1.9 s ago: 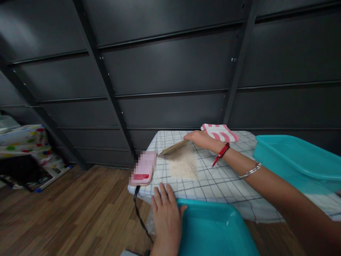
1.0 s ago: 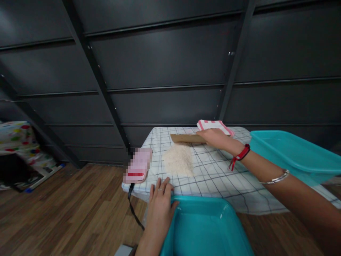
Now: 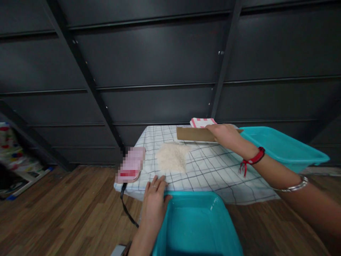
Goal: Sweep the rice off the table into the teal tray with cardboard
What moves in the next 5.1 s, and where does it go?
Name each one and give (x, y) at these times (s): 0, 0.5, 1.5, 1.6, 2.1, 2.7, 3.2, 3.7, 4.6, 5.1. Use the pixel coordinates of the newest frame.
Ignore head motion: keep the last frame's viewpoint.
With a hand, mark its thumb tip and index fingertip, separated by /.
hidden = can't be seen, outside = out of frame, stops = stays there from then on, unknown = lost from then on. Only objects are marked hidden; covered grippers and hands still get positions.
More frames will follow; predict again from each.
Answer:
brown cardboard sheet: (206, 134) (189, 136) (207, 146) (212, 143) (207, 152) (212, 147) (217, 154) (219, 160) (226, 155) (225, 161)
left hand: (163, 194)/(168, 185) (162, 194)/(164, 183) (163, 194)/(164, 181) (162, 194)/(163, 181) (164, 195)/(164, 181) (165, 194)/(163, 181) (165, 195)/(163, 181) (166, 195)/(163, 181) (167, 193)/(162, 178) (167, 193)/(160, 176)
right hand: (213, 133)/(206, 130) (195, 135)/(190, 135) (221, 145)/(208, 142) (223, 141)/(211, 138) (223, 153)/(211, 153) (223, 148)/(215, 148) (232, 153)/(219, 153) (238, 162)/(223, 162) (240, 157)/(228, 154) (243, 162)/(230, 163)

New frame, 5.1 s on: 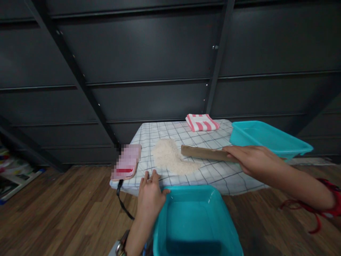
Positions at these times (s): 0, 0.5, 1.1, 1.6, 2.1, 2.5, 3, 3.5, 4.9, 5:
brown cardboard sheet: (220, 155) (220, 165) (220, 161) (220, 154) (219, 163) (221, 161) (220, 179) (232, 163) (193, 136) (194, 136)
right hand: (235, 155)/(224, 156) (237, 165)/(225, 168) (239, 159)/(227, 164) (236, 152)/(226, 156) (241, 160)/(225, 163) (240, 158)/(226, 163) (249, 172)/(230, 182) (260, 166)/(241, 173) (203, 135)/(194, 135) (205, 136)/(195, 136)

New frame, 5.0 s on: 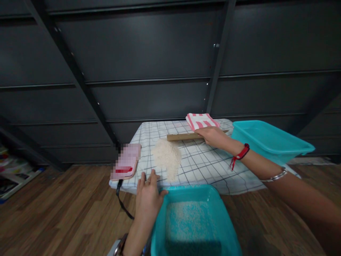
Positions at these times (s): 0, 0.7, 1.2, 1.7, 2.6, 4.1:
brown cardboard sheet: (194, 136) (192, 149) stops
left hand: (161, 189)/(156, 172) (160, 188)/(159, 178) (160, 186)/(164, 181) (160, 187)/(165, 187) (165, 197)/(168, 190) (166, 200)/(181, 192)
right hand: (205, 135)/(195, 136) (194, 179)/(185, 163) (193, 189)/(189, 186) (194, 190)/(186, 190) (197, 208)/(185, 198) (194, 197)/(188, 199)

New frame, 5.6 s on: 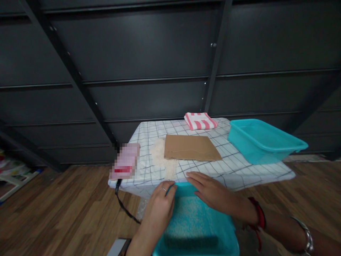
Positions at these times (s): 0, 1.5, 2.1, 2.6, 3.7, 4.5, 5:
brown cardboard sheet: (191, 147) (191, 147) (191, 147) (191, 147) (191, 147) (191, 146) (200, 133)
left hand: (169, 194)/(178, 187) (153, 210)/(169, 186) (159, 190)/(158, 190) (156, 190)/(156, 188) (157, 188)/(160, 182) stops
right hand: (198, 188)/(185, 181) (208, 191)/(193, 187) (202, 187)/(194, 188) (202, 187)/(192, 185) (199, 184)/(193, 190) (191, 158)/(186, 151) (204, 136)/(201, 136)

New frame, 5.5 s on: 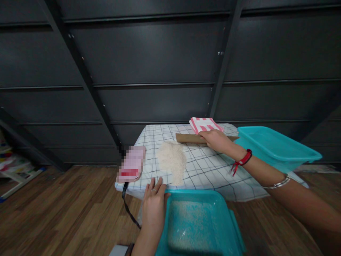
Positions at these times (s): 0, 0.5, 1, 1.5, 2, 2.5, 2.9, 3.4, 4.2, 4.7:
brown cardboard sheet: (204, 139) (203, 155) (203, 155) (203, 155) (203, 155) (205, 153) (203, 145) (199, 138) (209, 144) (213, 144)
right hand: (206, 137)/(200, 136) (193, 197)/(183, 179) (192, 198)/(182, 181) (191, 199)/(183, 180) (191, 189)/(183, 175) (205, 162)/(197, 158) (209, 145)/(203, 144) (205, 138)/(199, 138) (217, 144)/(207, 143) (222, 143)/(213, 142)

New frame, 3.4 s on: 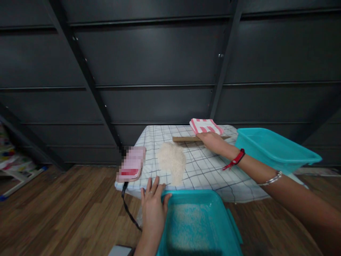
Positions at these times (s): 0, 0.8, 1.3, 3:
brown cardboard sheet: (198, 139) (208, 145) (212, 145) (225, 191)
right hand: (205, 139)/(198, 139) (216, 145)/(207, 144) (221, 144)/(213, 143) (249, 188)/(234, 196)

